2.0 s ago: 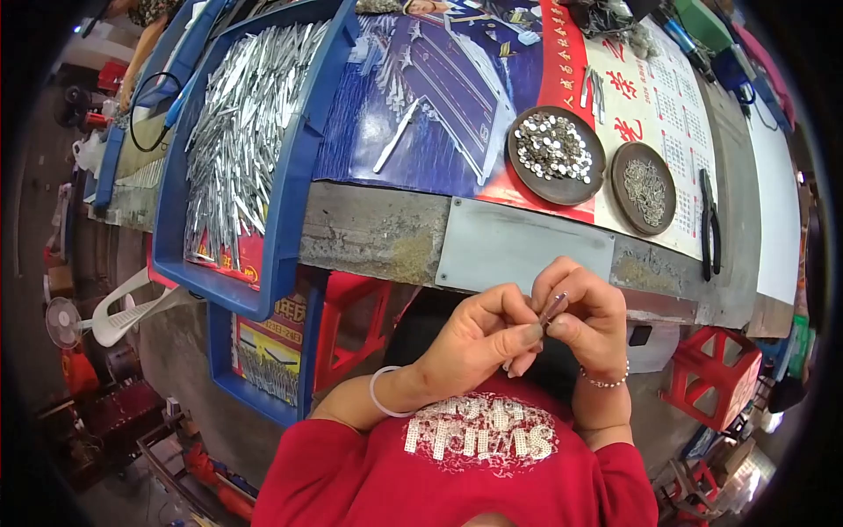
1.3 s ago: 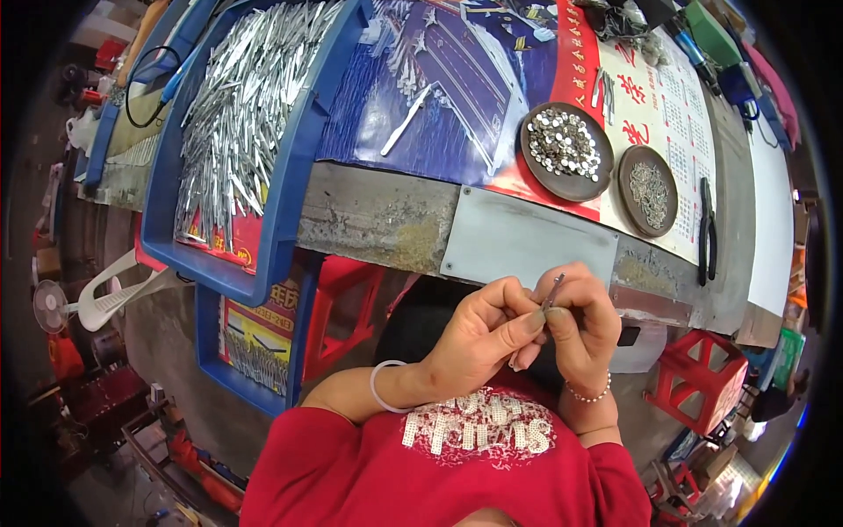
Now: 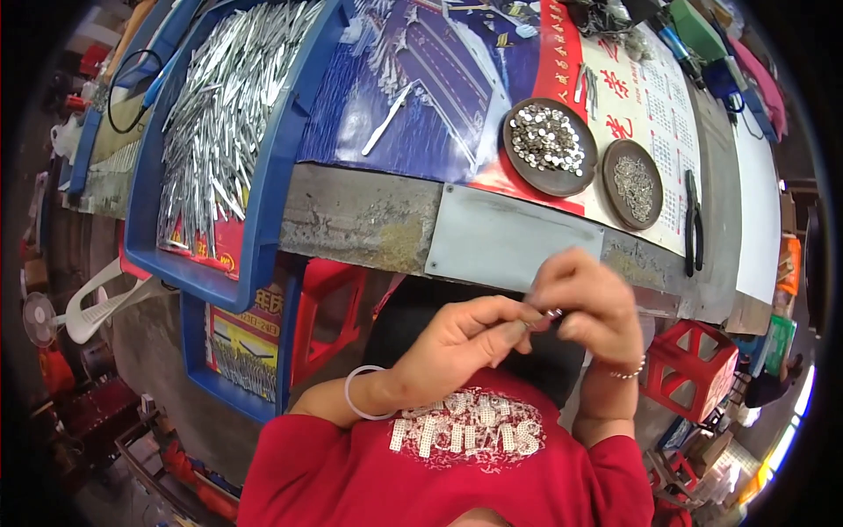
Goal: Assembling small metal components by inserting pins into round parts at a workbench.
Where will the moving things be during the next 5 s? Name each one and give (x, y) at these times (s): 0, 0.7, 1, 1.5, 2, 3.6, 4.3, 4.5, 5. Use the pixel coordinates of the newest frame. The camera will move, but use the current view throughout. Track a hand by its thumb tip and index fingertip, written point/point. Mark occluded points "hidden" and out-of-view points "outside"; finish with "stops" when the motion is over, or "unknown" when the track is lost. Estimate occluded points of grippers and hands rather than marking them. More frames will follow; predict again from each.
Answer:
slim silver metal strip: (543, 318) (497, 265) (516, 276) (518, 292) (525, 307) (523, 305) (502, 285) (523, 301) (522, 333)
left hand: (518, 330)/(538, 321) (489, 289)/(496, 274) (500, 294)/(515, 273) (505, 321)/(514, 297) (508, 328)/(511, 312) (511, 324)/(510, 313) (489, 320)/(489, 299) (505, 322)/(510, 307) (509, 340)/(515, 335)
right hand: (551, 322)/(544, 294) (553, 234)/(556, 226) (511, 300)/(522, 293) (517, 306)/(527, 293) (509, 317)/(522, 301) (552, 262)/(622, 221) (491, 298)/(503, 299) (553, 284)/(540, 303) (530, 314)/(532, 325)

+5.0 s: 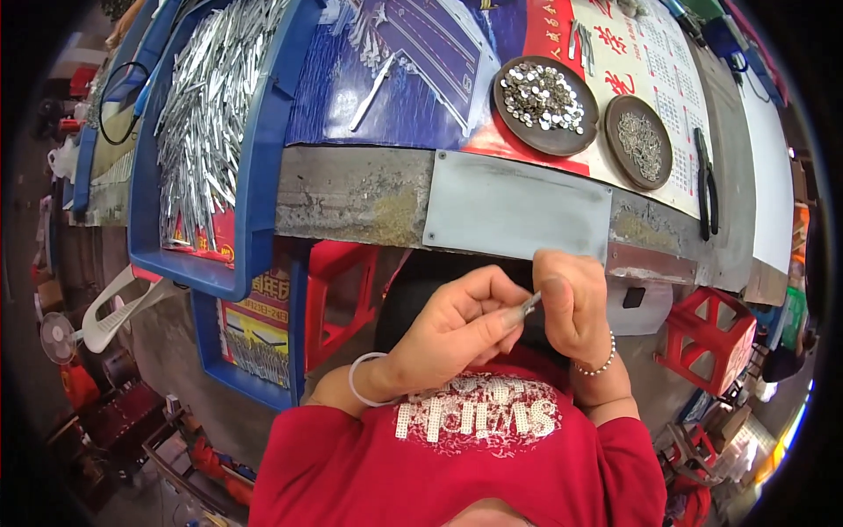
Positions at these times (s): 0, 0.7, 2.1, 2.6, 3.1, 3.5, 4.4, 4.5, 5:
slim silver metal strip: (528, 304) (510, 272) hidden (372, 85) stops
slim silver metal strip: hidden hidden hidden hidden hidden (180, 185) (546, 294) (538, 293) (529, 282)
left hand: (514, 312)/(521, 307) (492, 293)/(490, 279) (355, 79)/(353, 73) (193, 190)/(189, 184) (211, 182)/(210, 184) (162, 173)/(168, 173) (531, 308)/(550, 283) (530, 303)/(543, 289) (524, 274)/(541, 285)
right hand: (534, 282)/(539, 295) (496, 278)/(512, 271) unknown

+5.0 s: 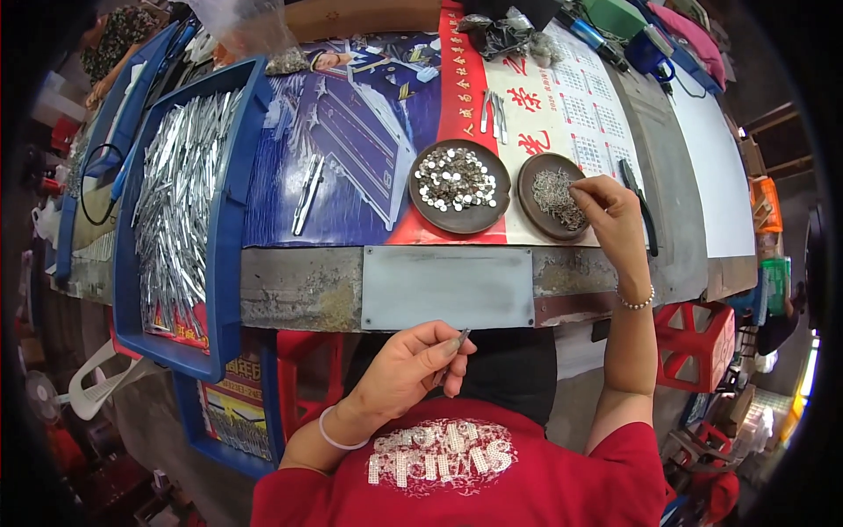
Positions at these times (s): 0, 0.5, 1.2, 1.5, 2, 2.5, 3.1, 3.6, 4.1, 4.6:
slim silver metal strip: (456, 348) (461, 339) (456, 350) (459, 342) (462, 344) (458, 350) (471, 359) (461, 343) (455, 359) (431, 324)
left hand: (450, 342)/(468, 348) (453, 325)/(471, 333) (449, 329)/(458, 343) (457, 334)/(460, 345) (458, 341)/(460, 353) (453, 337)/(455, 349) (469, 359)/(466, 374) (454, 347)/(457, 358) (447, 359)/(465, 354) (425, 331)/(440, 320)
right hand: (578, 192)/(576, 189) (544, 254)/(533, 244) (480, 325)/(483, 312) (481, 325)/(480, 312) (472, 331)/(477, 327) (473, 324)/(477, 324) (475, 352)/(478, 344) (464, 334)/(475, 333) (462, 363)/(451, 345) (477, 235)/(474, 211)

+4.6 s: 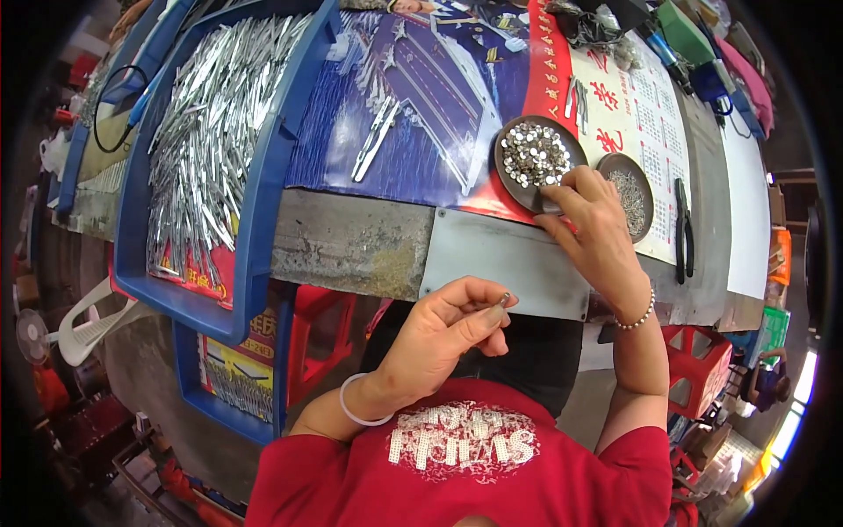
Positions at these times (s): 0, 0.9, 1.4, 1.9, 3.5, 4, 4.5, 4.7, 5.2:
slim silver metal strip: (501, 304) (499, 288) (495, 303) (489, 304) hidden (531, 344) (526, 346) (525, 346) hidden
left hand: (495, 311)/(509, 301) (499, 302)/(505, 289) (488, 316)/(501, 292) (480, 322)/(486, 301) (511, 356)/(525, 335) (513, 356)/(518, 348) (507, 360)/(516, 351) (505, 364)/(511, 352) (498, 355)/(503, 345)
right hand: (551, 219)/(553, 195) (562, 265)/(565, 260) (507, 317)/(516, 310) (498, 329)/(513, 320) (527, 344)/(526, 336) (544, 326)/(605, 278) (535, 316)/(530, 334) (525, 337)/(524, 339) (519, 323)/(523, 331)

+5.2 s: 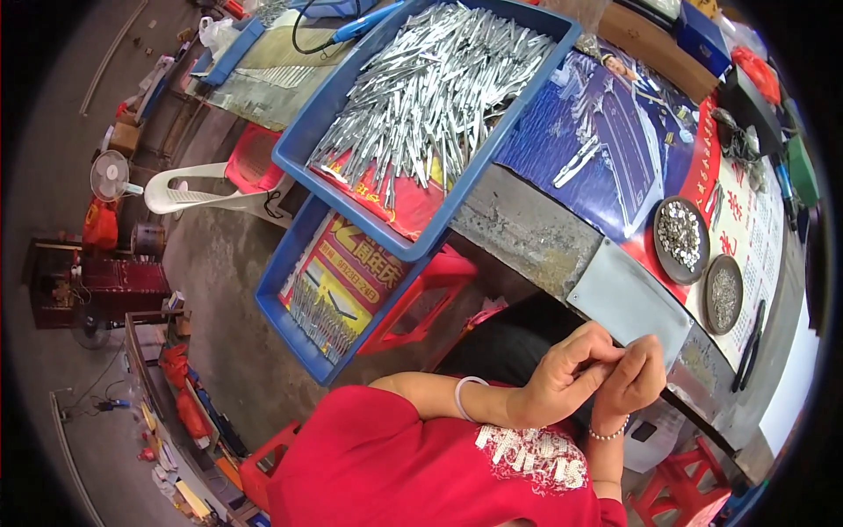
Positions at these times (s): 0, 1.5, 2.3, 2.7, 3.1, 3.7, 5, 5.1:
left hand: (608, 370)/(620, 360) (718, 169)/(716, 181) (527, 341)/(540, 326) (511, 331)/(527, 315) (524, 340)/(525, 321) (526, 332)/(521, 318) (386, 177)/(383, 175) (387, 179)/(384, 178)
right hand: (638, 346)/(630, 360) (582, 382)/(576, 363) (555, 375)/(570, 351) (546, 366)/(541, 346) (534, 346)/(527, 313) (542, 328)/(522, 306) (552, 368)/(546, 365) (553, 368)/(546, 365)

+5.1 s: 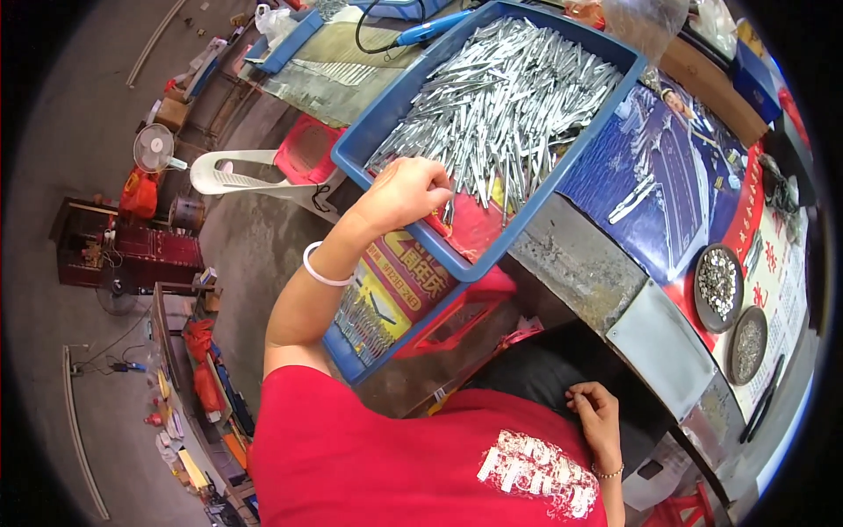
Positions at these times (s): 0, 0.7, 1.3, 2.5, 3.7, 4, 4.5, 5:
slim silver metal strip: (448, 207) (446, 207) hidden hidden (584, 403) (583, 406) (580, 420) (588, 425)
left hand: (447, 194)/(443, 191) (448, 194)/(450, 188) (423, 203)/(447, 187) (560, 401)/(575, 395) (586, 395)/(592, 394) (585, 398)/(591, 397) (583, 415)/(594, 414) (592, 415)/(604, 406)
right hand: (579, 397)/(573, 393) (577, 384)/(571, 382) (566, 368)/(554, 370) (623, 414)/(617, 409) (618, 417)/(615, 411) (615, 419)/(612, 413) (724, 433)/(728, 422) (741, 362)/(749, 356)

